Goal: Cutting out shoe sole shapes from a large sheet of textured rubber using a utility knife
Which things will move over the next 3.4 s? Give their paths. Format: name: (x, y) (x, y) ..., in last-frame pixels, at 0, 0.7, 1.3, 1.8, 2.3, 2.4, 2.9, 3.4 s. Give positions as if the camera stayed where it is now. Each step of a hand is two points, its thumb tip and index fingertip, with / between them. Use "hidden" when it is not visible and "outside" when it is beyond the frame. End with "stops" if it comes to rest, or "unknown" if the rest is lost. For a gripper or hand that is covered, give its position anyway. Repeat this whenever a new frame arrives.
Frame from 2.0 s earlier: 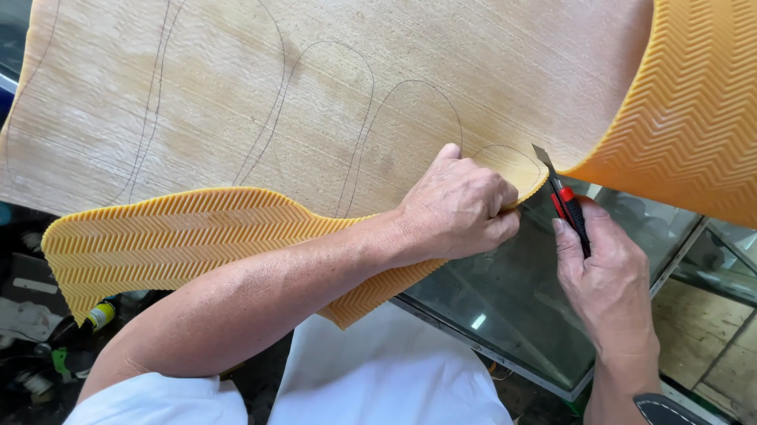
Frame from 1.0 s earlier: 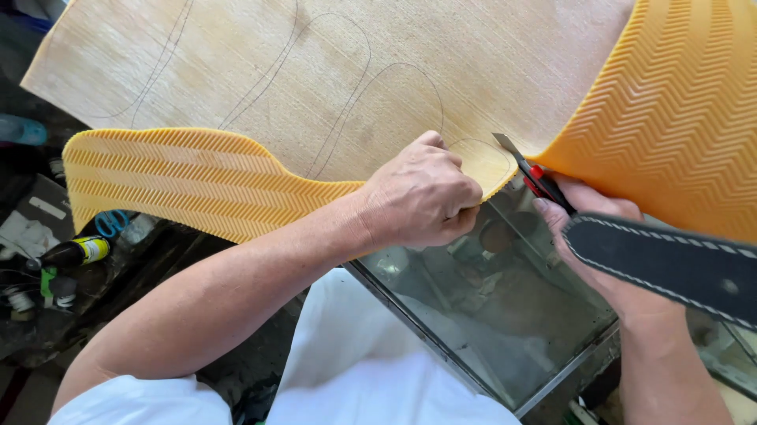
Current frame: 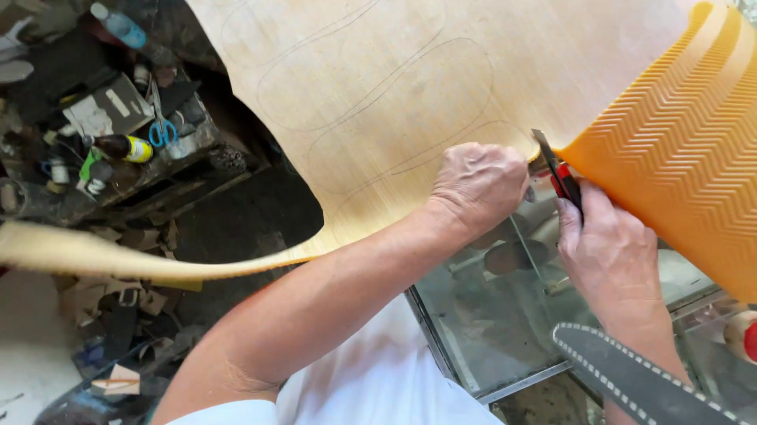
red and black utility knife: (561, 176) (566, 178) (562, 163) (557, 153) (547, 134) (542, 128) (530, 108) (526, 78)
large orange textured rubber sheet: (520, 100) (505, 107) (496, 103) (499, 99) (516, 79) (520, 71) (542, 59) (532, 43)
left hand: (517, 172)/(502, 184) (511, 162)/(501, 178) (505, 158)/(498, 180) (518, 157)/(492, 174) (507, 147)/(473, 165) (502, 144)/(465, 164) (497, 143)/(462, 174) (494, 141)/(452, 173)
right hand: (562, 205)/(579, 182) (570, 200)/(586, 173) (566, 189)/(579, 182) (559, 180)/(572, 176) (548, 161)/(566, 174) (541, 156)/(558, 165) (525, 134)/(543, 133) (519, 108)/(537, 115)

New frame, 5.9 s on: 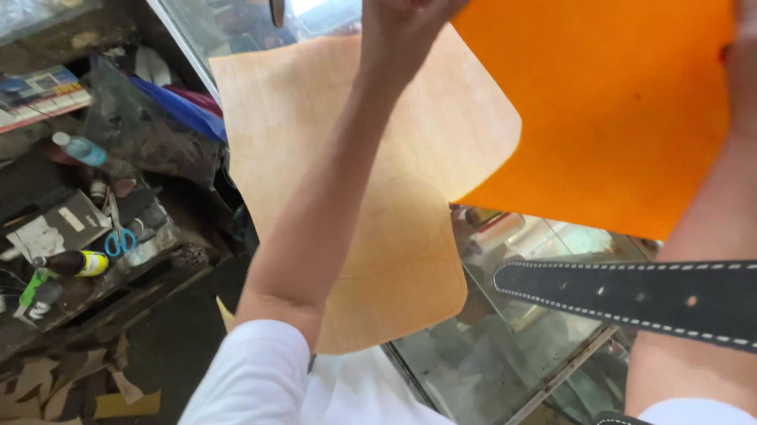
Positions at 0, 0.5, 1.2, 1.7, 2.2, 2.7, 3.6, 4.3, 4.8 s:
red and black utility knife: (726, 57) hidden hidden hidden hidden (669, 395) (462, 238) (462, 236) (462, 228)
large orange textured rubber sheet: (532, 130) (500, 139) (447, 180) (468, 172) (450, 159) (452, 169) (441, 147) (443, 140) (445, 137)

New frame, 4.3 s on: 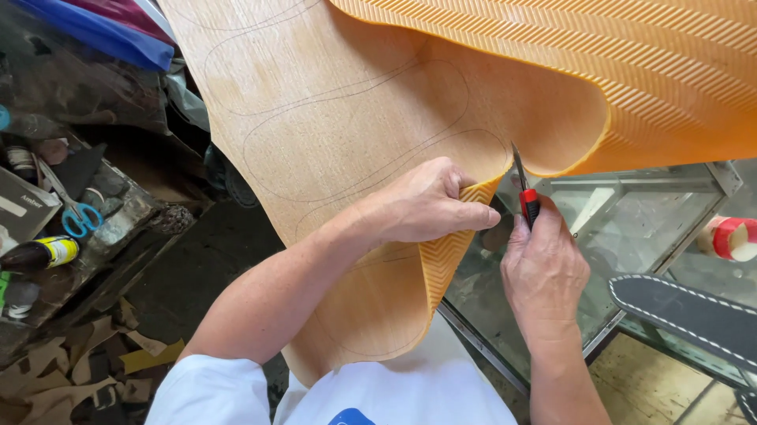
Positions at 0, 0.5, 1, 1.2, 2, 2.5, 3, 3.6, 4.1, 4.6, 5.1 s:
red and black utility knife: (528, 197) (525, 185) (521, 167) (518, 162) (502, 130) (494, 104) (480, 87) (504, 134) (526, 177) (534, 213) (510, 198)
large orange textured rubber sheet: (532, 89) (534, 84) (548, 75) (551, 71) (558, 38) (580, 29) (617, 48) (596, 34) (684, 92) (676, 83) (613, 80)
left hand: (483, 222)/(461, 231) (477, 221)/(455, 232) (468, 224)/(442, 229) (473, 229)/(443, 229) (459, 232)/(426, 232) (448, 237)/(406, 230) (467, 231)/(511, 211) (477, 99)/(471, 71) (489, 240)/(489, 207) (481, 267)/(455, 234) (471, 276)/(455, 257)
right hand: (520, 218)/(538, 197) (521, 202)/(538, 189) (513, 185)/(533, 181) (510, 178)/(529, 179) (496, 150)/(510, 141) (486, 125)/(499, 115) (491, 120)/(485, 103) (481, 111)/(483, 109) (529, 199)/(534, 192) (534, 238)/(533, 227) (510, 217)/(518, 199)

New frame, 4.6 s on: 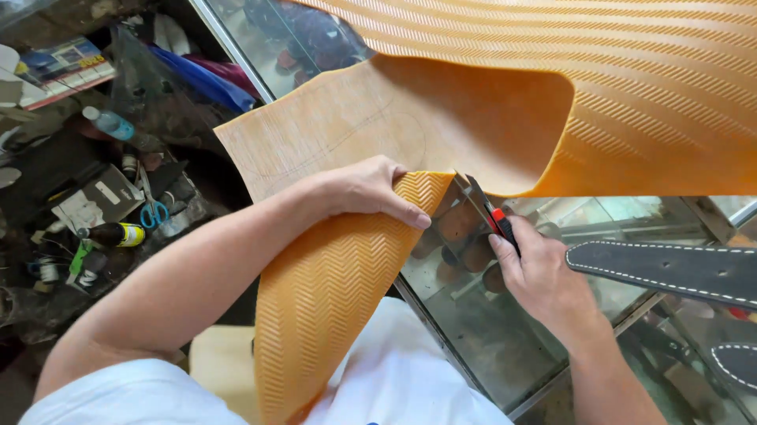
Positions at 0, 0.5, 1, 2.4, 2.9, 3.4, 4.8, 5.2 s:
red and black utility knife: (498, 220) (480, 207) (472, 197) (441, 128) (429, 118) (424, 123) (417, 107) (410, 110)
large orange textured rubber sheet: (568, 94) (548, 100) (549, 115) (557, 83) (579, 68) (579, 68) (560, 64) (551, 66)
left hand: (427, 236)/(416, 216) (418, 242)/(410, 229) (396, 241)/(396, 230) (368, 233)/(374, 220) (411, 220)/(408, 220) (402, 183)/(385, 143) (351, 180)/(348, 160) (346, 179)/(338, 162)
right hand: (495, 239)/(499, 235) (477, 221)/(489, 211) (466, 213)/(485, 217) (443, 152)/(451, 153) (428, 135)/(439, 143) (427, 142)/(437, 147) (416, 115)/(432, 126) (400, 127)/(419, 116)

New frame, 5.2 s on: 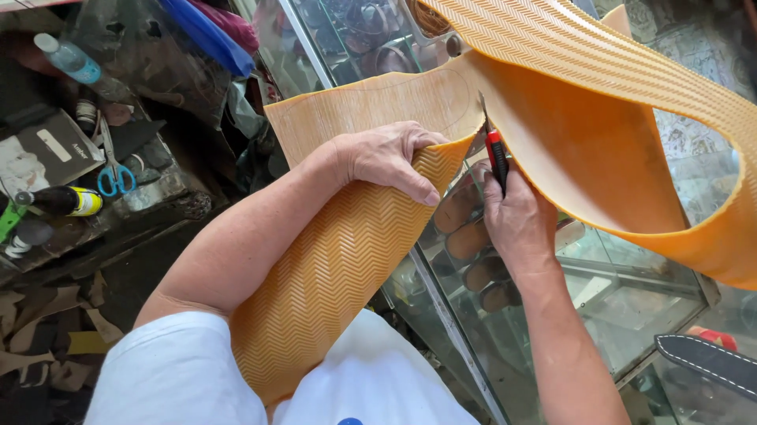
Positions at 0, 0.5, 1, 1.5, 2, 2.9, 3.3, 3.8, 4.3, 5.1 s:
red and black utility knife: (494, 144) (493, 137) (489, 122) (485, 106) (466, 143) (552, 303) (615, 250) (553, 215) (443, 314) outside
large orange textured rubber sheet: (603, 112) (599, 111) (600, 105) (609, 107) (617, 143) (617, 143) (617, 143) (626, 144) (606, 230) (553, 221)
rubber piece with traced sole outlines: hidden hidden hidden (347, 203) (338, 224) outside (64, 398) (199, 154) outside outside
left hand: (437, 216)/(424, 193) (433, 215)/(419, 194) (427, 206)/(412, 188) (423, 199)/(402, 187) (399, 223)/(366, 208) outside outside unknown
right hand: (482, 160)/(499, 151) (482, 156)/(495, 147) (480, 142)/(487, 140) (470, 116)/(480, 119) (454, 158)/(459, 164) (524, 315)/(527, 308) (587, 270)/(635, 292) (548, 257)/(587, 237) (482, 342)/(483, 331) outside

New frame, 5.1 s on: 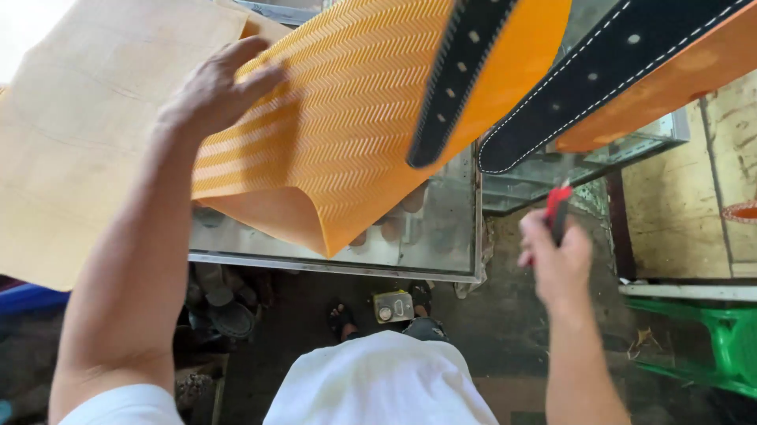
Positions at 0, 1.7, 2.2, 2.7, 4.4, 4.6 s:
red and black utility knife: (556, 210) hidden (595, 119) hidden hidden hidden
large orange textured rubber sheet: (361, 118) hidden hidden outside hidden outside
rubber piece with traced sole outlines: (95, 136) (138, 118) (115, 185) (115, 185) (115, 185) hidden
left hand: (276, 74)/(265, 45) (240, 114)/(232, 120) (302, 152)/(304, 132) outside/(541, 398) unknown

